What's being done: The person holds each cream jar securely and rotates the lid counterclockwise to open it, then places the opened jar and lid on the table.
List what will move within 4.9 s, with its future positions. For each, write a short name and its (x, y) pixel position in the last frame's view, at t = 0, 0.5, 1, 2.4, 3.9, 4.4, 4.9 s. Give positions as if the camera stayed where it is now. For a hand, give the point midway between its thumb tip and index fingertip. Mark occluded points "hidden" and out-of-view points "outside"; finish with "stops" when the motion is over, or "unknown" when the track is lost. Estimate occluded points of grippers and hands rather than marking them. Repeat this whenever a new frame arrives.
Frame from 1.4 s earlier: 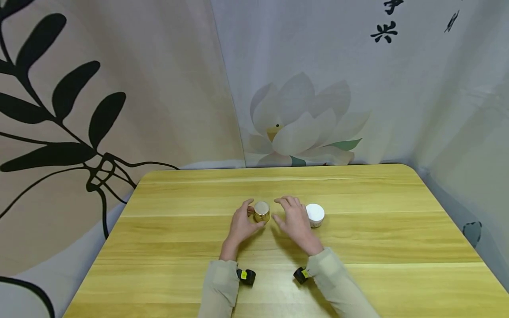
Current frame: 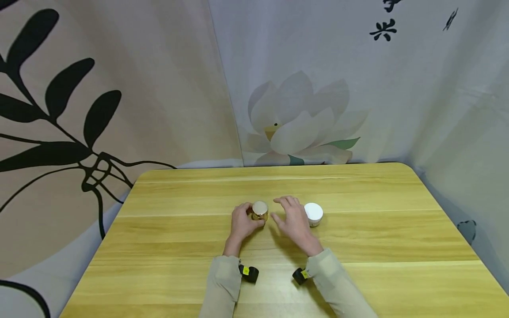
gold cream jar: (260, 216) (264, 214) (271, 208) (282, 205) stops
gold jar lid: (260, 208) (265, 207) (273, 200) (285, 195) stops
left hand: (256, 215) (261, 215) (269, 210) (280, 206) stops
right hand: (268, 208) (270, 204) (272, 200) (277, 199) stops

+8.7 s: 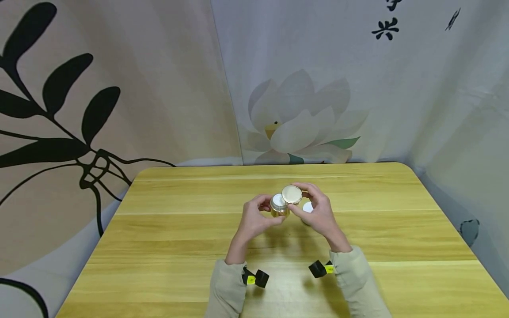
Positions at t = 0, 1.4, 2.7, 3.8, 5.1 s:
gold jar lid: (292, 194) (321, 198) (334, 202) (338, 211) (336, 224)
right hand: (286, 196) (315, 197) (327, 201) (329, 210) (327, 223)

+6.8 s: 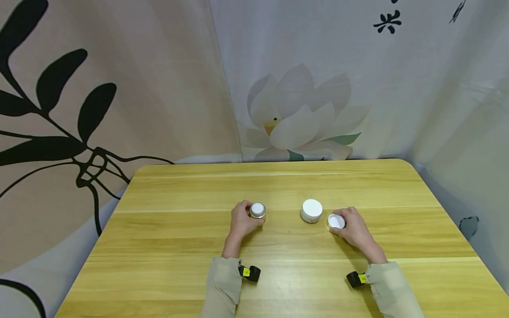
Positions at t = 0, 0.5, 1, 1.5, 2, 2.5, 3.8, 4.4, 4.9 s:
white cream jar: (311, 215) (311, 215) (311, 215) (311, 215) (311, 215) (311, 214) (306, 213) (301, 202) (296, 192)
white jar lid: (312, 208) (312, 208) (312, 208) (312, 208) (312, 208) (312, 207) (308, 205) (302, 195) (297, 183)
left hand: (254, 214) (254, 214) (255, 209) (287, 203) (302, 208) (305, 210) (302, 211) (297, 199) (292, 188)

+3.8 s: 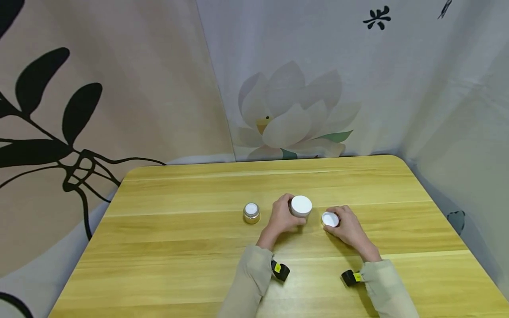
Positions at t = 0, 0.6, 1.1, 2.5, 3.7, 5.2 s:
white cream jar: (300, 212) (294, 201) (289, 191) (284, 192) stops
white jar lid: (301, 204) (295, 194) (289, 182) (284, 183) stops
left hand: (296, 210) (290, 199) (285, 188) (280, 188) (282, 194) (282, 194)
right hand: (322, 219) (322, 219) (321, 220) (303, 186) (281, 186) (281, 190)

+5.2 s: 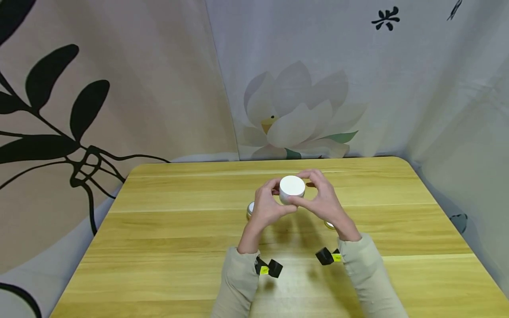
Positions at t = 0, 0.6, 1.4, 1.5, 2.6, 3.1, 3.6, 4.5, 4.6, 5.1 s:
white jar lid: (292, 185) (292, 186) (292, 186) (293, 186) (292, 187) (293, 187) (292, 187) (296, 183) (297, 183) (307, 181)
right hand: (287, 189) (286, 188) (288, 185) (289, 185) (288, 186) (286, 188) (287, 189) (289, 184) (290, 184) (301, 182)

